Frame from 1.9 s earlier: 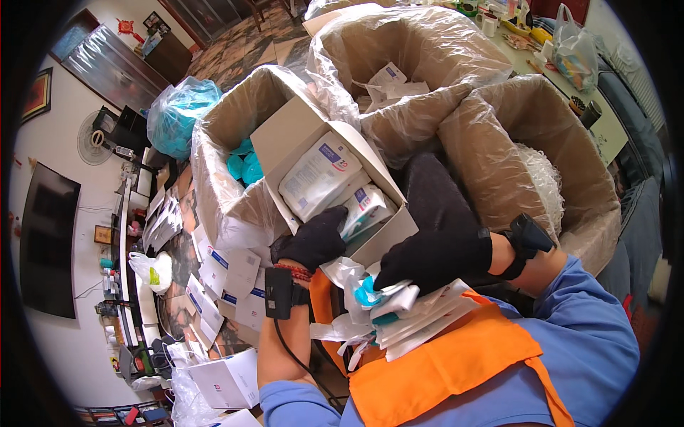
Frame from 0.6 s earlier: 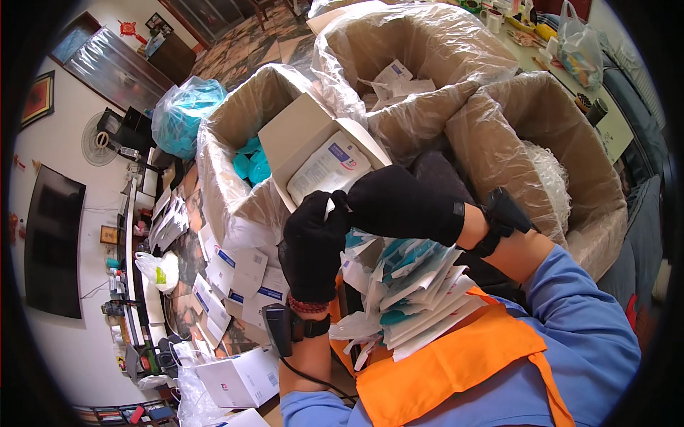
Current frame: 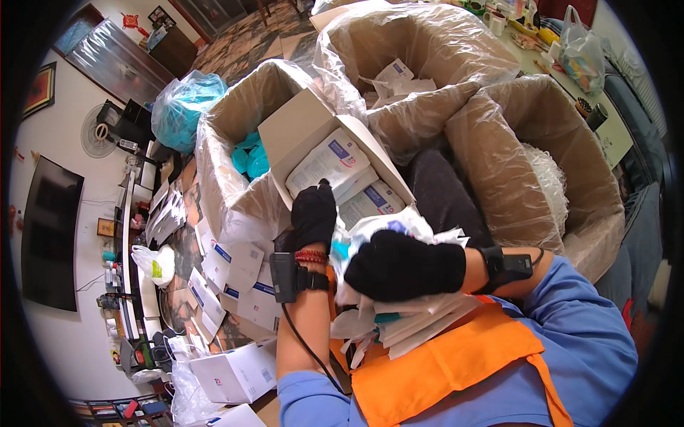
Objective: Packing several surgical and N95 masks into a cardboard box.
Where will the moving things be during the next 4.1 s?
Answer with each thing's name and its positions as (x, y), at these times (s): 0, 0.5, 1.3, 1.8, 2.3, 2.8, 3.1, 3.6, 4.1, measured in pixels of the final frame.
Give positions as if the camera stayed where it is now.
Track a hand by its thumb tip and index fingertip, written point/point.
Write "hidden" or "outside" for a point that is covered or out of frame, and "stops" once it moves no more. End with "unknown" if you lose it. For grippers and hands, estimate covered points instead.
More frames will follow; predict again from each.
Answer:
single wrapped teal mask: (383, 227) (389, 261) hidden hidden hidden hidden hidden hidden hidden
bunch of white mask wrappers: (402, 258) (402, 258) (406, 244) (398, 241) (344, 175) (336, 181) (343, 171) (332, 178) (348, 183)
left hand: (326, 188)/(322, 194) (330, 218)/(331, 209) (442, 300)/(406, 218) (381, 265)/(369, 246) (325, 210)/(306, 178) (306, 190)/(296, 170) (329, 205)/(301, 161) (292, 145)/(281, 128) (311, 163)/(302, 138)
right hand: (367, 284)/(370, 276) (387, 246)/(386, 242) (445, 252)/(430, 216) (421, 233)/(413, 210) (376, 196)/(361, 135) (366, 184)/(366, 143) (358, 163)/(361, 127) (358, 171)/(358, 154) (370, 168)/(367, 155)

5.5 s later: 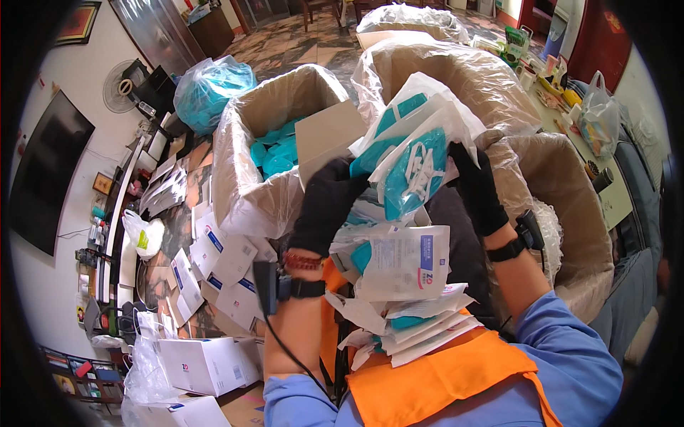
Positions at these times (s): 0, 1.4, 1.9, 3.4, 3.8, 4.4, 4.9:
bunch of white mask wrappers: (415, 149) (462, 139) (439, 154) (414, 181) (467, 105) (436, 120) (436, 120)
left hand: (366, 181)/(362, 166) (348, 204)/(336, 196) (405, 202)/(401, 190) (382, 202)/(378, 189) (331, 193)/(304, 170) (386, 263)/(377, 236) (391, 254)/(380, 247)
right hand: (455, 146)/(445, 148) (484, 153)/(483, 141) (466, 159)/(453, 149) (449, 166)/(440, 162) (484, 130)/(487, 121) (441, 182)/(423, 173) (433, 286)/(429, 276)

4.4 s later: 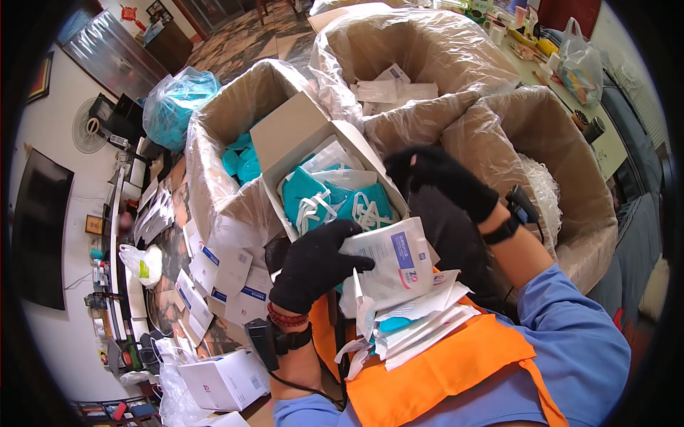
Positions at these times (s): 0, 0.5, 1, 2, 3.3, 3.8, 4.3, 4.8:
pair of white mask wrappers with blue labels: (389, 263) (393, 276) (405, 183) (397, 214) (418, 207) (424, 206) (416, 202) (427, 67)
left hand: (369, 261)/(356, 233) (371, 254)/(359, 248) (244, 207)/(243, 201) (318, 218)/(301, 202) (316, 220)/(298, 199) (356, 226)/(344, 207) (345, 209)/(345, 204) (309, 232)/(296, 230)
right hand: (415, 163)/(396, 156) (424, 278)/(419, 266) (447, 175)/(443, 164) (448, 196)/(444, 184) (471, 195)/(471, 187) (466, 198)/(467, 188) (468, 187)/(465, 179) (460, 78)/(460, 72)

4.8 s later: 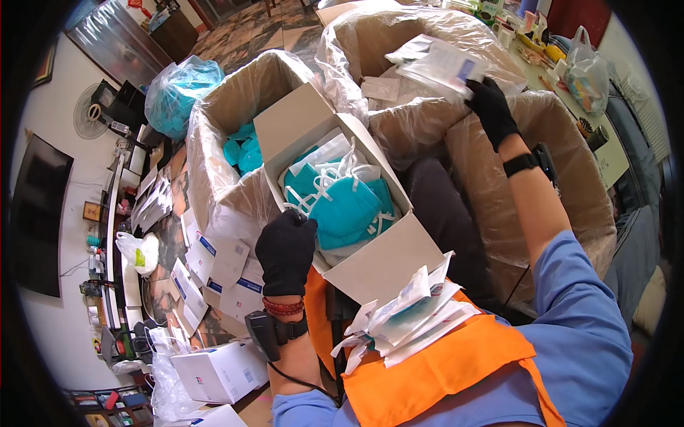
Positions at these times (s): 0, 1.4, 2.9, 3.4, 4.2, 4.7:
pair of white mask wrappers with blue labels: (438, 66) (402, 85) stops
stack of white mask wrappers: (415, 315) (365, 195) (365, 216) (372, 195) (398, 160) (405, 166)
left hand: (313, 222)/(300, 219) (343, 231)/(332, 192) (365, 243)/(333, 184) (288, 202)/(286, 190) (303, 208)/(295, 197) (351, 187)/(346, 163)
right hand: (471, 79)/(470, 73) (428, 165)/(412, 145) (406, 212)/(393, 200) (431, 193)/(427, 183) (460, 154)/(458, 155) (459, 162)/(455, 160)

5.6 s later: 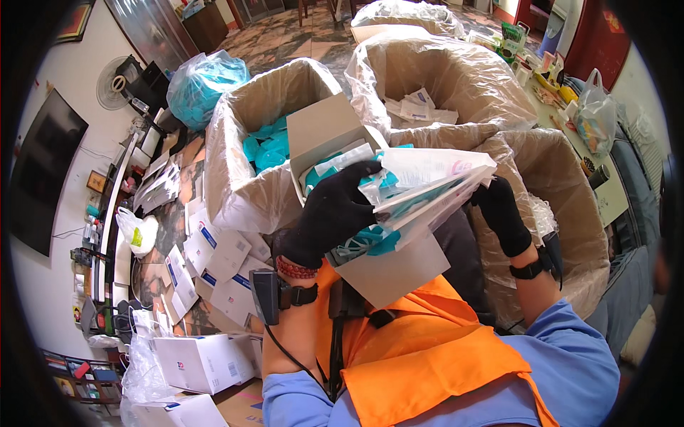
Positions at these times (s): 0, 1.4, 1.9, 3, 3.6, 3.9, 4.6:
stack of white mask wrappers: (427, 187) (433, 174) (431, 176) (422, 168) (430, 168) (464, 132) (450, 145)
left hand: (379, 212)/(379, 170) (387, 204)/(385, 195) (396, 205)/(383, 193) (344, 189)/(337, 189) (309, 196)/(302, 185) (336, 204)/(324, 197) (399, 196)/(395, 175)
right hand: (468, 185)/(464, 183) (462, 179)/(456, 175) (457, 179)/(451, 175) (458, 181)/(453, 169) (462, 184)/(459, 180) (494, 159)/(486, 156) (442, 187)/(445, 168)

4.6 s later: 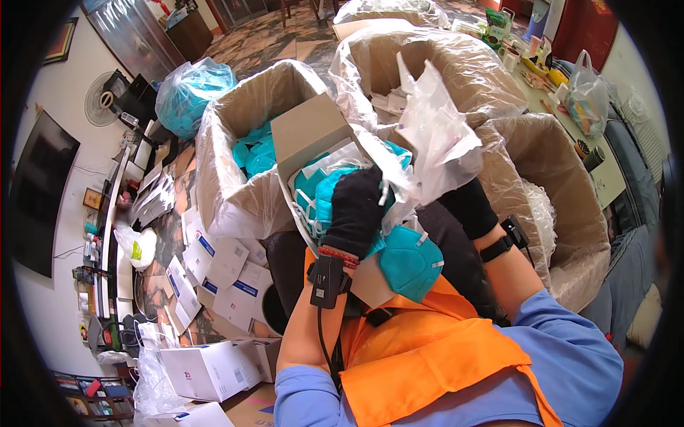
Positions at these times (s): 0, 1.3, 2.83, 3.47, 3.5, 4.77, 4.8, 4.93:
stack of white mask wrappers: (436, 139) (428, 102) stops
stack of teal masks with white straps: (409, 262) (404, 247) (362, 206) (387, 192) (386, 192) (397, 226) (397, 230) (392, 263)
left hand: (388, 193)/(383, 172) (395, 268)/(390, 234) (328, 224)/(326, 212) (356, 239)/(359, 222) (360, 243)/(364, 228) (324, 226)/(327, 240) (316, 225)/(315, 241) (267, 222)/(267, 238)
right hand: (433, 180)/(435, 161) (431, 282)/(422, 277) (413, 242)/(403, 229) (418, 198)/(410, 190) (420, 192)/(409, 195) (378, 262)/(377, 234) (377, 267)/(376, 241) (379, 302)/(368, 276)

